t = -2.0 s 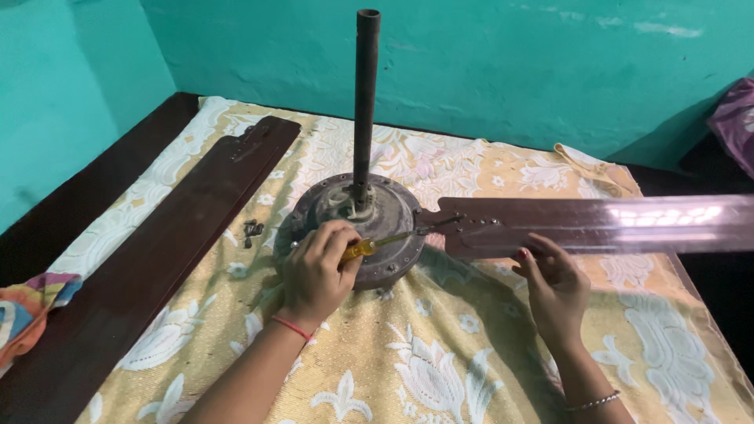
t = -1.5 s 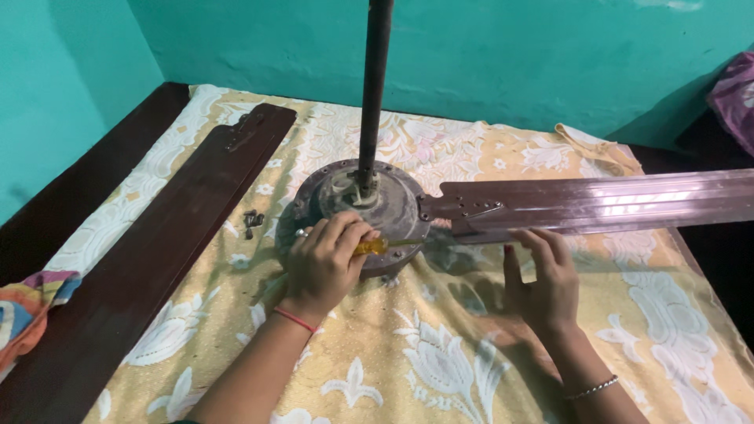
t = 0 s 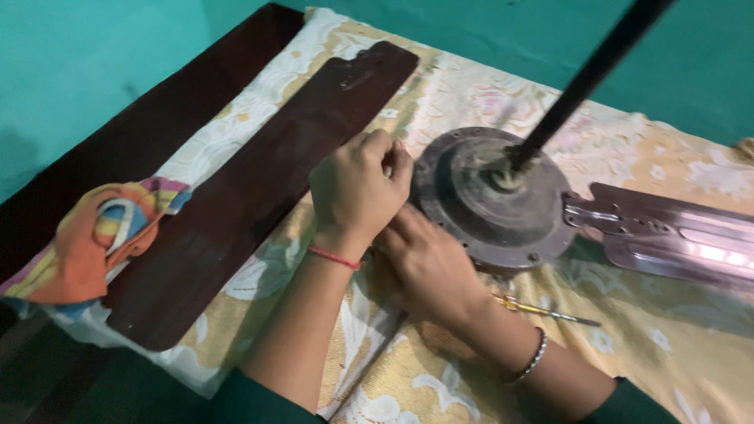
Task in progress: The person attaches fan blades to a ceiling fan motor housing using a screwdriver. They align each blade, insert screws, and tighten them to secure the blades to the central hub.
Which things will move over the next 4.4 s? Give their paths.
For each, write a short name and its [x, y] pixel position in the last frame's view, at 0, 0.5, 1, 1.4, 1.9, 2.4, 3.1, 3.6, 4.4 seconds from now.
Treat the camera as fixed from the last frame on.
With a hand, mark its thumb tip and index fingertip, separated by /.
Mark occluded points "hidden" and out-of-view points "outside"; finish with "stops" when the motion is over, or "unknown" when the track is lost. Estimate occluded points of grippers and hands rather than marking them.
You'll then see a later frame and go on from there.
left hand: [401, 143]/[391, 159] [351, 164]/[349, 159] [361, 185]/[371, 178] [355, 177]/[358, 168] [350, 170]/[359, 156] [348, 171]/[357, 158] [335, 161]/[338, 160] [323, 152]/[323, 149] [332, 160]/[338, 162]
right hand: [384, 269]/[376, 223] [385, 258]/[370, 212] [383, 247]/[373, 211] [379, 247]/[374, 205] [380, 248]/[381, 198] [381, 248]/[381, 201] [387, 178]/[371, 173] [393, 173]/[376, 165] [366, 253]/[354, 199]

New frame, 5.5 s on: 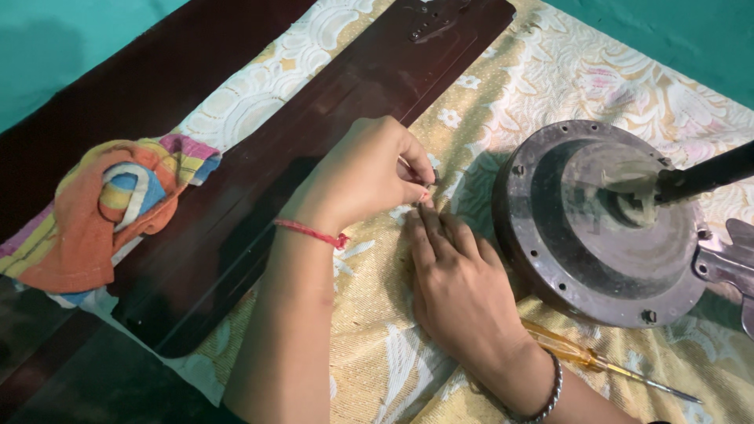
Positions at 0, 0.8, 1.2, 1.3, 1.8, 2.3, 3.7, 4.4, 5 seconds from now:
small metal screw: hidden hidden hidden hidden hidden hidden hidden [575, 283] outside
left hand: [425, 196]/[425, 180] [422, 168]/[416, 167] [412, 157]/[413, 156] [416, 162]/[419, 157] [459, 156]/[456, 151] [484, 192]/[503, 165] [383, 172]/[395, 172] [562, 293]/[610, 256] [643, 312]/[639, 303]
right hand: [427, 271]/[422, 211] [422, 276]/[420, 213] [428, 275]/[419, 210] [428, 274]/[419, 210] [425, 272]/[421, 211] [444, 249]/[445, 223] [429, 299]/[425, 265] [575, 321]/[580, 283] outside

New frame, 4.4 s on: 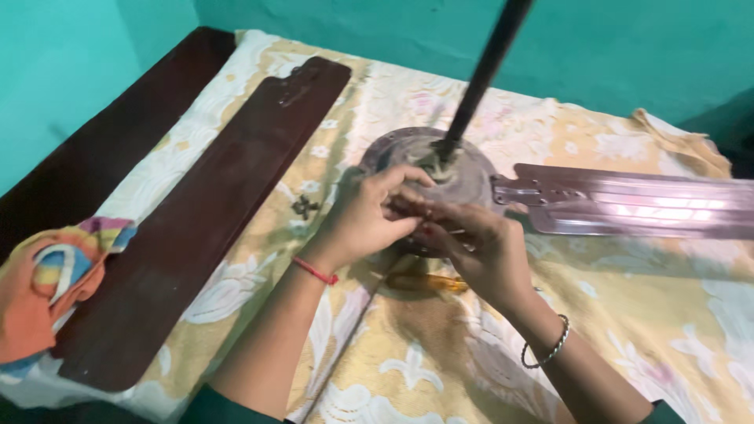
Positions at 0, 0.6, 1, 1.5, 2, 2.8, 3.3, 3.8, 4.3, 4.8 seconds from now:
glossy brown fan blade: [660, 205] [660, 205] [660, 205] [660, 205] [635, 212] [636, 210] [653, 196] [717, 198] [669, 200] [669, 200]
small metal screw: [422, 208] [561, 199] [559, 200] [558, 200] [565, 230] [564, 228] hidden hidden hidden [506, 187]
left hand: [419, 220]/[432, 184] [473, 216]/[470, 212] [511, 201]/[500, 207] [516, 215]/[509, 203] [515, 202]/[514, 191] [518, 195]/[526, 173] [507, 219]/[528, 185] [497, 232]/[520, 196] [513, 230]/[519, 168] [507, 211]/[505, 171]
right hand: [431, 233]/[424, 208] [576, 208]/[576, 191] [588, 178]/[583, 166] [577, 206]/[579, 189] [570, 243]/[564, 215] [570, 244]/[567, 207] [551, 216]/[559, 203] [542, 194]/[535, 180] [534, 193]/[529, 179] [517, 202]/[510, 188]

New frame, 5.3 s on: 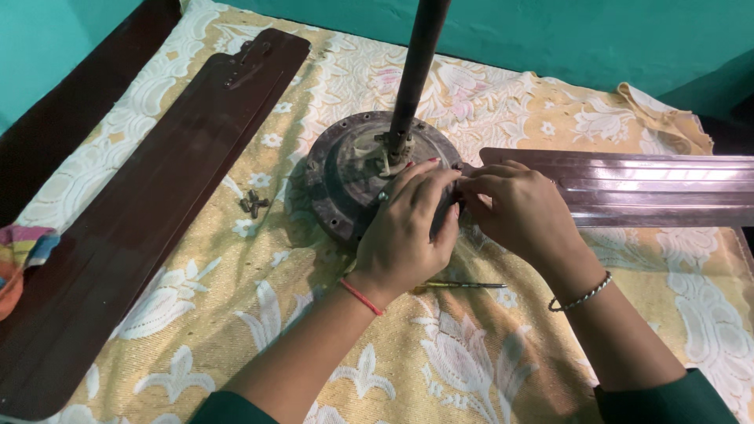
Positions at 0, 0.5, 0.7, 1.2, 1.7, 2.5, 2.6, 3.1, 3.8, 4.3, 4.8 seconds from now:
yellow-handled screwdriver: [426, 284] [426, 284] [426, 284] [426, 284] [426, 284] [426, 284] [374, 289] [419, 292] [419, 239] [398, 213] [443, 158]
left hand: [454, 207]/[453, 170] [456, 207]/[456, 189] [457, 210]/[458, 193] [457, 213]/[457, 202] [474, 311]/[469, 293] [459, 283]/[461, 284] [457, 288]/[459, 291] [386, 284]/[388, 289] [407, 223]/[411, 214] [404, 175]/[405, 138] [434, 133]/[411, 74]
right hand: [468, 198]/[461, 187] [462, 202]/[463, 179] [465, 201]/[466, 178] [468, 204]/[466, 183] [470, 191]/[470, 179] [469, 194]/[468, 178] [470, 194]/[469, 181] [468, 194]/[470, 179] [468, 193]/[466, 175] [469, 188]/[468, 167] [471, 190]/[469, 168]

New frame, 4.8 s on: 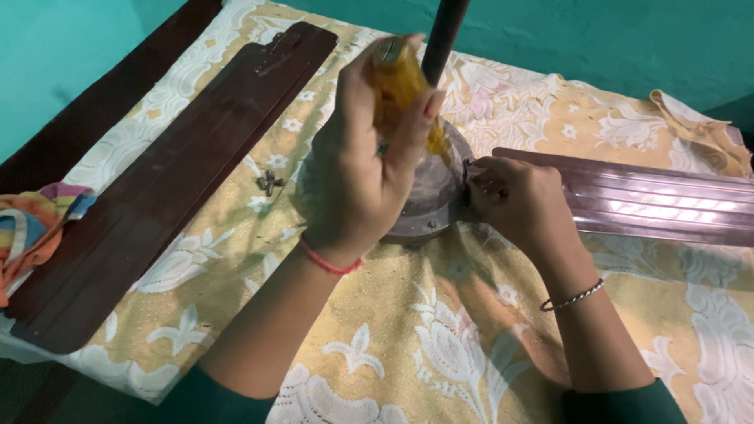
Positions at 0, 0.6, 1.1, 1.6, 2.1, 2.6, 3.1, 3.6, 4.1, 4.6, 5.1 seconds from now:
yellow-handled screwdriver: [436, 139] [502, 115] [506, 115] [515, 114] [531, 102] [536, 86] [525, 78] [516, 85] [529, 87] [519, 87] [525, 86]
left hand: [425, 111]/[406, 54] [531, 69]/[516, 5] [537, 67]/outside [542, 66]/outside [571, 98]/[614, 5] [571, 83]/[596, 2] [568, 57]/outside [557, 68]/outside [568, 74]/outside [559, 77]/[573, 2] [563, 79]/[586, 2]
right hand: [476, 183]/[475, 162] [473, 187]/[474, 173] [473, 191]/[477, 184] [471, 191]/[472, 178] [469, 192]/[476, 187] [470, 189]/[470, 180] [468, 189]/[471, 180] [468, 188]/[471, 179] [469, 188]/[473, 177] [469, 188]/[475, 181] [469, 188]/[476, 183]

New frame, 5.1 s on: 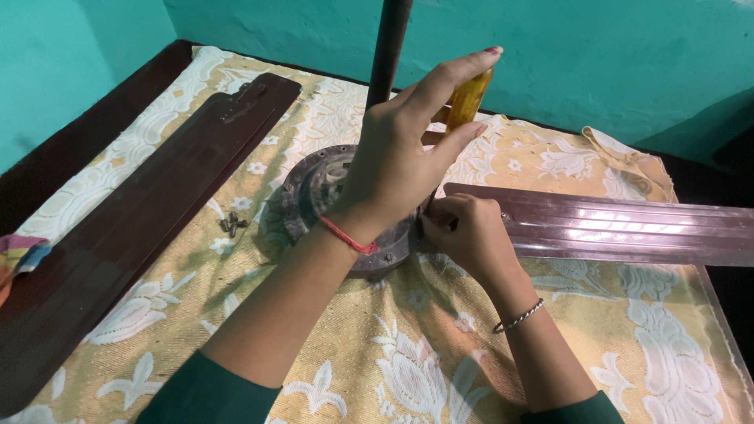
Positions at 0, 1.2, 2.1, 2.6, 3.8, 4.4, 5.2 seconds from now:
yellow-handled screwdriver: [454, 130] [460, 128] [467, 121] [467, 128] [460, 129] [468, 123] [469, 138]
left hand: [485, 124]/[488, 66] [494, 124]/[511, 52] [505, 106]/[517, 48] [509, 109]/[524, 44] [505, 108]/[493, 68] [510, 109]/[498, 75] [510, 103]/[512, 65]
right hand: [425, 218]/[431, 213] [424, 223]/[432, 207] [424, 223]/[429, 208] [423, 223]/[428, 204] [423, 230]/[428, 213] stops

